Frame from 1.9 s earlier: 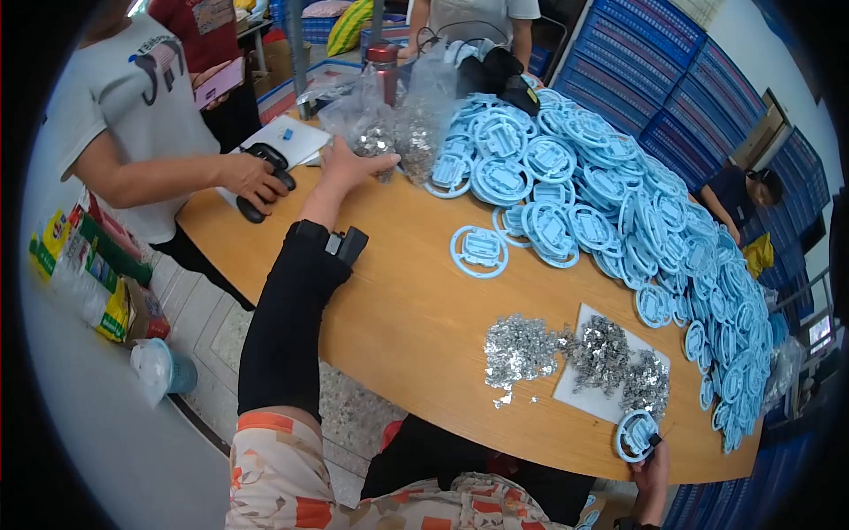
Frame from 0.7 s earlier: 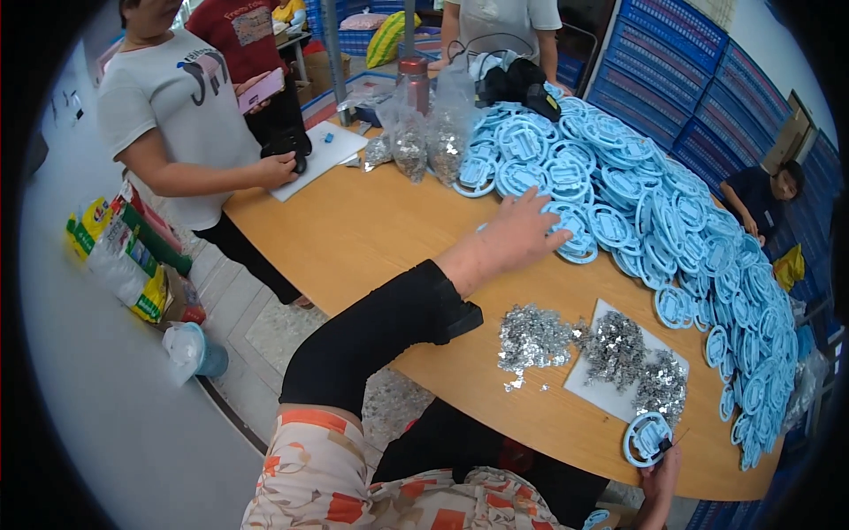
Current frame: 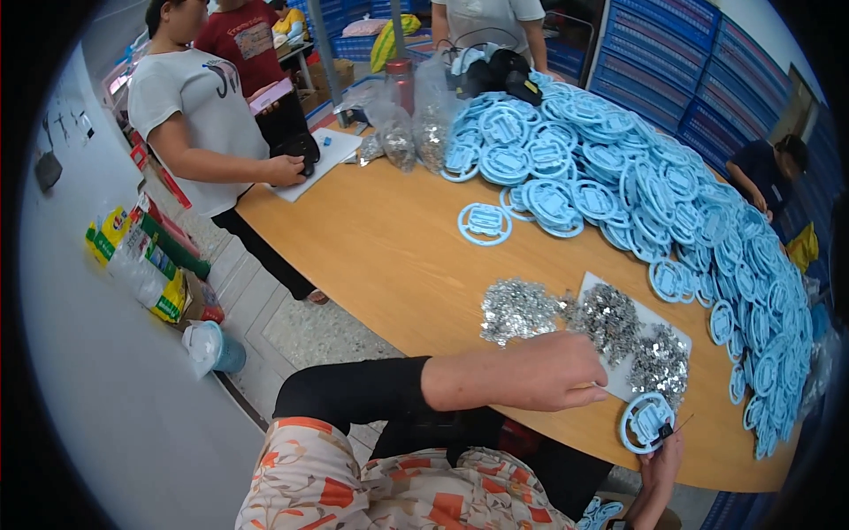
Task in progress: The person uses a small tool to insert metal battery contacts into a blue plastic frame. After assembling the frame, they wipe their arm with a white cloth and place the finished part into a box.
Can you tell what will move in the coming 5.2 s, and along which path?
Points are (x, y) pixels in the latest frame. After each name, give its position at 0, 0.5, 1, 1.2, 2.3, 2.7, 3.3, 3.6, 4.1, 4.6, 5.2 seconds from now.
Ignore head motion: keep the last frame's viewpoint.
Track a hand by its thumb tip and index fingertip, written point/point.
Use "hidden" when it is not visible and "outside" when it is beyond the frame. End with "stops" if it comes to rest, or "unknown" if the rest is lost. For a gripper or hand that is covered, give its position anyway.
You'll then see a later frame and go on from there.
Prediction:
light blue round plastic frame: (646, 423) (646, 422) (646, 424) (648, 422) (654, 420) (636, 429) (587, 413) (586, 404) (594, 400) (595, 397) (572, 398)
small thin metal hand tool: (674, 431) (678, 425) (679, 425) (680, 422) (685, 429) (678, 428) (643, 411) (699, 425) (655, 424) (636, 410) (608, 412)
clear plastic bag of metal contacts: (397, 135) (397, 135) (398, 118) (395, 117) (394, 137) stops
left hand: (598, 398)/(595, 386) (474, 172)/(458, 175) (437, 139)/(412, 121) (433, 142)/(409, 120) (626, 387)/(643, 370) (637, 417)/(640, 395) (573, 402)/(587, 388) (575, 395)/(587, 382) (590, 393)/(593, 374) (585, 373)/(595, 368) (568, 360)/(576, 364)
right hand: (672, 421)/(665, 420) (669, 417)/(662, 416) (672, 421)/(662, 422) (675, 421)/(664, 421) (681, 420)/(668, 417) (663, 424)/(654, 408) (627, 429)/(623, 411) (685, 433)/(683, 419) (642, 428)/(638, 418) (613, 420)/(607, 412) (600, 420)/(598, 408)

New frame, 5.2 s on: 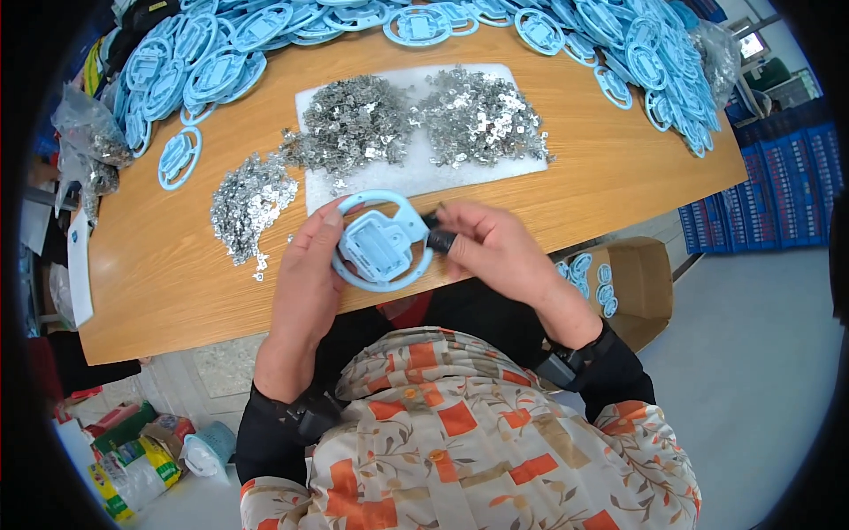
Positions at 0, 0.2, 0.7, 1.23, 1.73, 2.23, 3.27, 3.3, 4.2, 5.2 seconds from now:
light blue round plastic frame: (379, 241) (375, 268) (382, 294) (382, 274) (384, 262) (376, 264) stops
small thin metal hand tool: (444, 220) (491, 176) (424, 202) (409, 172) (444, 213) (481, 163) (473, 147) (471, 147) (480, 142) (512, 119)
left hand: (332, 208)/(356, 199) (351, 219)/(370, 211) (375, 249)/(394, 247) (356, 231)/(380, 218) (352, 226)/(376, 213) (354, 223)/(372, 210) (359, 225)/(377, 216) stops
right hand: (439, 239)/(429, 224) (478, 184)/(475, 161) (424, 211)/(412, 191) (410, 178)/(397, 151) (421, 248)/(412, 234) (485, 174)/(481, 152) (475, 159)/(471, 143) (475, 162)/(471, 146) (472, 154)/(468, 138) (489, 150)/(486, 145)

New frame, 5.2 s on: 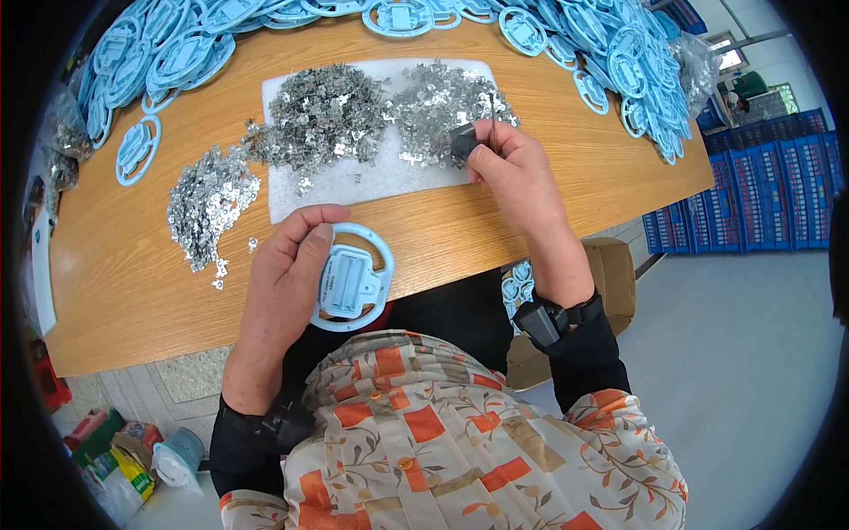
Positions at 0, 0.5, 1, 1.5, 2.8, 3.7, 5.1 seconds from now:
light blue round plastic frame: (348, 277) (374, 284) (356, 290) (354, 295) (357, 269) (358, 271) (343, 261)
small thin metal hand tool: (492, 119) (438, 174) (428, 173) (402, 190) (390, 242) (375, 236) (450, 188)
small metal battery contact: hidden (387, 202) (383, 220) (384, 233) hidden hidden hidden
left hand: (325, 226)/(346, 218) (371, 213)/(385, 223) (369, 234)/(374, 237) (372, 243)/(375, 245) (337, 220)/(354, 214) (335, 218)/(353, 215) (346, 227)/(368, 208)
right hand: (466, 150)/(463, 145) (407, 198)/(401, 196) (410, 206)/(405, 198) (404, 229)/(398, 227) (410, 251)/(391, 228) (430, 263)/(399, 243) (447, 226)/(430, 223)

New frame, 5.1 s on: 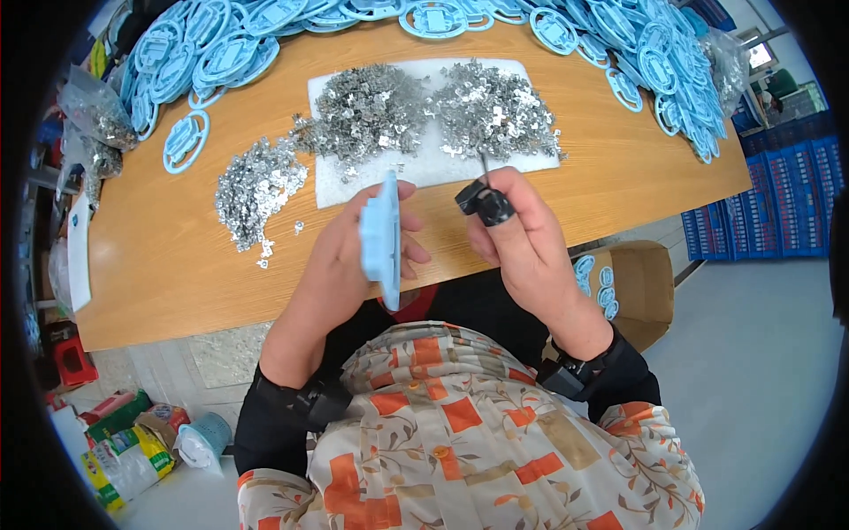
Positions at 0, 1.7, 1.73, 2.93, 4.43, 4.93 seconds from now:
light blue round plastic frame: (385, 241) (374, 241) (372, 240) (374, 238) (380, 240) (412, 228)
small thin metal hand tool: (486, 172) (421, 156) (424, 155) (412, 168) (419, 163) (495, 164)
left hand: (388, 208)/(410, 194) (333, 198)/(355, 187) (334, 198)/(355, 186) (360, 218)/(360, 179) (362, 238)/(375, 176) (383, 213)/(397, 180)
right hand: (482, 207)/(467, 206) (423, 168)/(411, 142) (425, 167)/(415, 140) (418, 213)/(408, 184) (418, 207)/(398, 199) (460, 166)/(444, 177)

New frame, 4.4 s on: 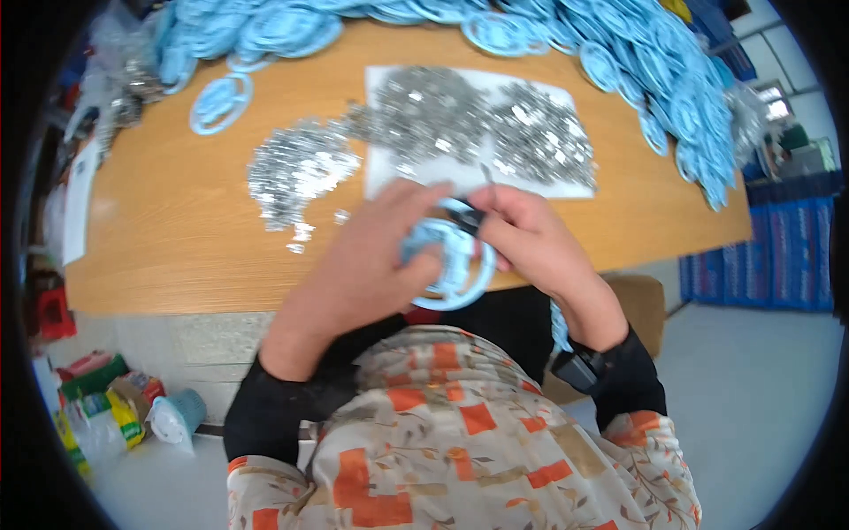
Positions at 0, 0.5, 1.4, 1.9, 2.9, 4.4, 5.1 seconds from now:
light blue round plastic frame: (444, 254) (477, 249) (415, 245) (407, 322) (382, 356) (451, 256) (424, 252)
small thin metal hand tool: (491, 188) (559, 203) (501, 218) (405, 220) (455, 287) (525, 239) (464, 226)
left hand: (430, 250)/(453, 193) (454, 230)/(467, 200) (409, 217)/(462, 214) (395, 303)/(401, 255) (395, 295)/(408, 299) (448, 260)/(440, 200) (421, 262)/(411, 206)
right hand: (484, 229)/(463, 218) (527, 199)/(509, 206) (477, 218)/(467, 207) (403, 230)/(392, 208) (451, 307)/(451, 295) (501, 270)/(488, 260) (465, 241)/(463, 226)

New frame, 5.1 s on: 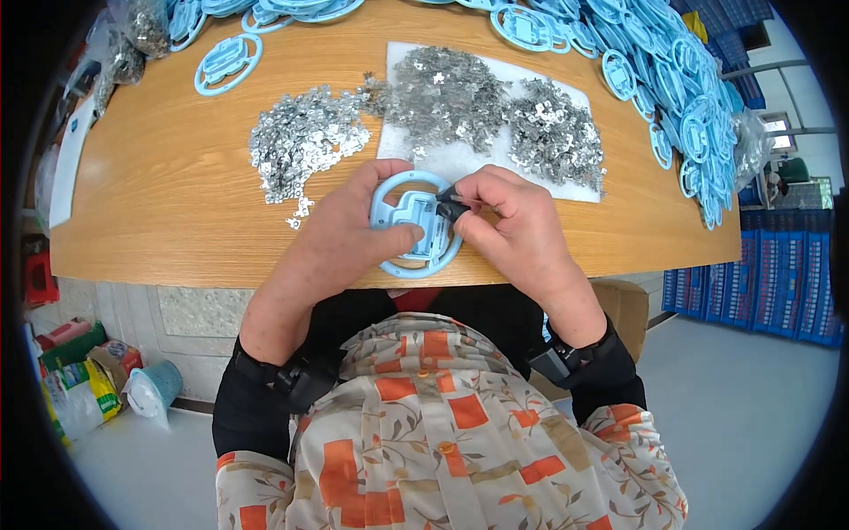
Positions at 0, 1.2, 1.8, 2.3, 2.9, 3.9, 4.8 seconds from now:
small thin metal hand tool: (462, 200) (460, 213) (458, 216) (452, 215) (458, 218) (451, 215) (524, 196)
left hand: (412, 234)/(405, 175) (425, 228)/(413, 181) (424, 231)/(413, 181) (424, 211)/(416, 181) (429, 225)/(414, 181) (425, 224)/(411, 185) (427, 218)/(419, 172)
right hand: (462, 215)/(461, 200) (487, 238)/(460, 197) (483, 240)/(459, 201) (478, 239)/(457, 204) (485, 239)/(465, 210) (475, 226)/(461, 210) (523, 221)/(505, 200)

